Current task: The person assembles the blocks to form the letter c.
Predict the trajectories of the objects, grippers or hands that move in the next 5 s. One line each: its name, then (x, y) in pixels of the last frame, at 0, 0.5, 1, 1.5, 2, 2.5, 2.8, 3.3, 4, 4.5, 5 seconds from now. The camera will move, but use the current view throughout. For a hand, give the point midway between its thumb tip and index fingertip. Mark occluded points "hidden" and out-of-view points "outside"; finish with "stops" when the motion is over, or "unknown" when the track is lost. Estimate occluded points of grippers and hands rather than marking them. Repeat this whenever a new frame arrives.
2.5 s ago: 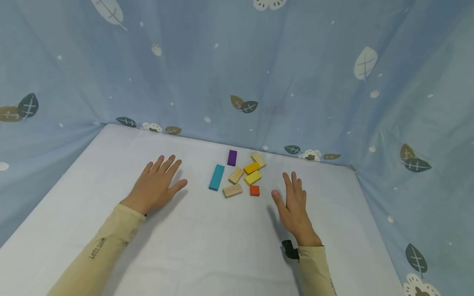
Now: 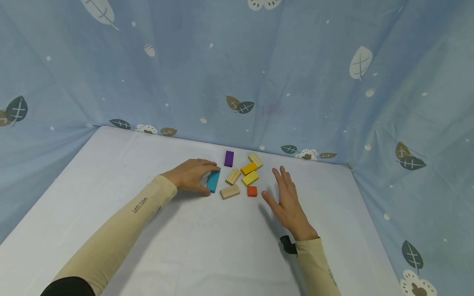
long blue block: (213, 180) (211, 181) (199, 184) (181, 193) (171, 197) (170, 199) (171, 198) (170, 199) (175, 202) stops
plain wooden block: (230, 192) (230, 192) (230, 192) (226, 194) (226, 194) (225, 195) (225, 194) (224, 194) (221, 191) (212, 182) (197, 178)
left hand: (213, 182) (210, 183) (197, 189) (179, 198) (168, 202) (166, 203) (166, 203) (166, 205) (172, 207) stops
right hand: (267, 182) (241, 188) (228, 194) (225, 198) (225, 197) (225, 197) (225, 196) (223, 195) (220, 192) (210, 183) (196, 179)

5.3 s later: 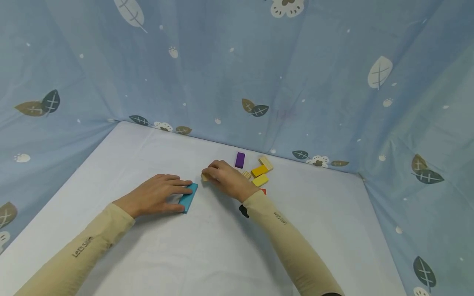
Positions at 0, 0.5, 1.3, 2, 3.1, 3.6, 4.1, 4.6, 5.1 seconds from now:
left hand: (185, 203) (184, 203) (187, 201) (188, 202) (188, 201) (188, 190) (195, 188) stops
right hand: (203, 178) (199, 178) (199, 179) (199, 179) (205, 180) (223, 175) (237, 180) stops

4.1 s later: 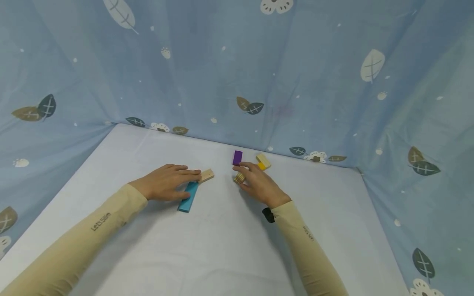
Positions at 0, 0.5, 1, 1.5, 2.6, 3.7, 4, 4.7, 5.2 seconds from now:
striped wooden block: (239, 178) (239, 178) (239, 179) (237, 179) (233, 186) (222, 192) (216, 196) (201, 217) (199, 220)
right hand: (234, 179) (238, 181) (237, 180) (235, 181) (232, 188) (219, 195) (213, 199) (198, 220) (197, 225)

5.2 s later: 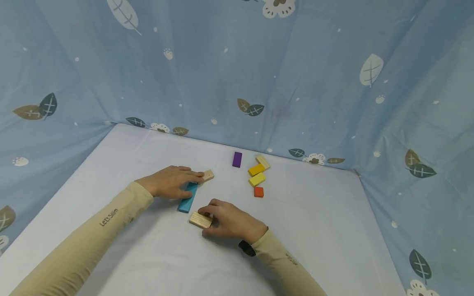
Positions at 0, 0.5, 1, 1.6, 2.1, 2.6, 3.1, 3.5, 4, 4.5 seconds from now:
striped wooden block: (200, 220) (194, 224) (190, 224) stops
right hand: (198, 226) (194, 229) (190, 229) (188, 228) (189, 228) (191, 229) (191, 230) stops

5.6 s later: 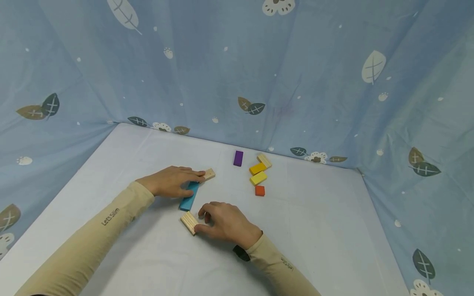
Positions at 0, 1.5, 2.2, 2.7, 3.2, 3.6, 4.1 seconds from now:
light yellow block: (258, 178) (258, 178) (256, 179) (257, 178) (244, 177) (232, 183) (229, 185)
right hand: (195, 226) (256, 179) (252, 178) (253, 178) (239, 177) (227, 182) (225, 185)

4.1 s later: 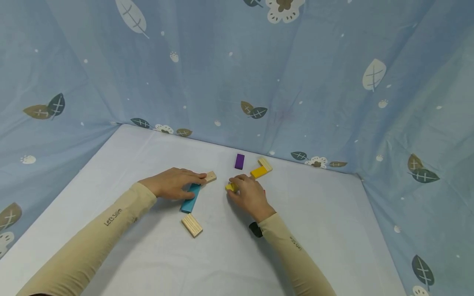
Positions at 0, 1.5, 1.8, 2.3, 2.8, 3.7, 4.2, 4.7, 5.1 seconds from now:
light yellow block: (231, 187) (231, 190) (232, 189) (232, 188) (228, 180) (225, 176) stops
right hand: (227, 187) (227, 192) (227, 192) (228, 190) (224, 181) (221, 178) stops

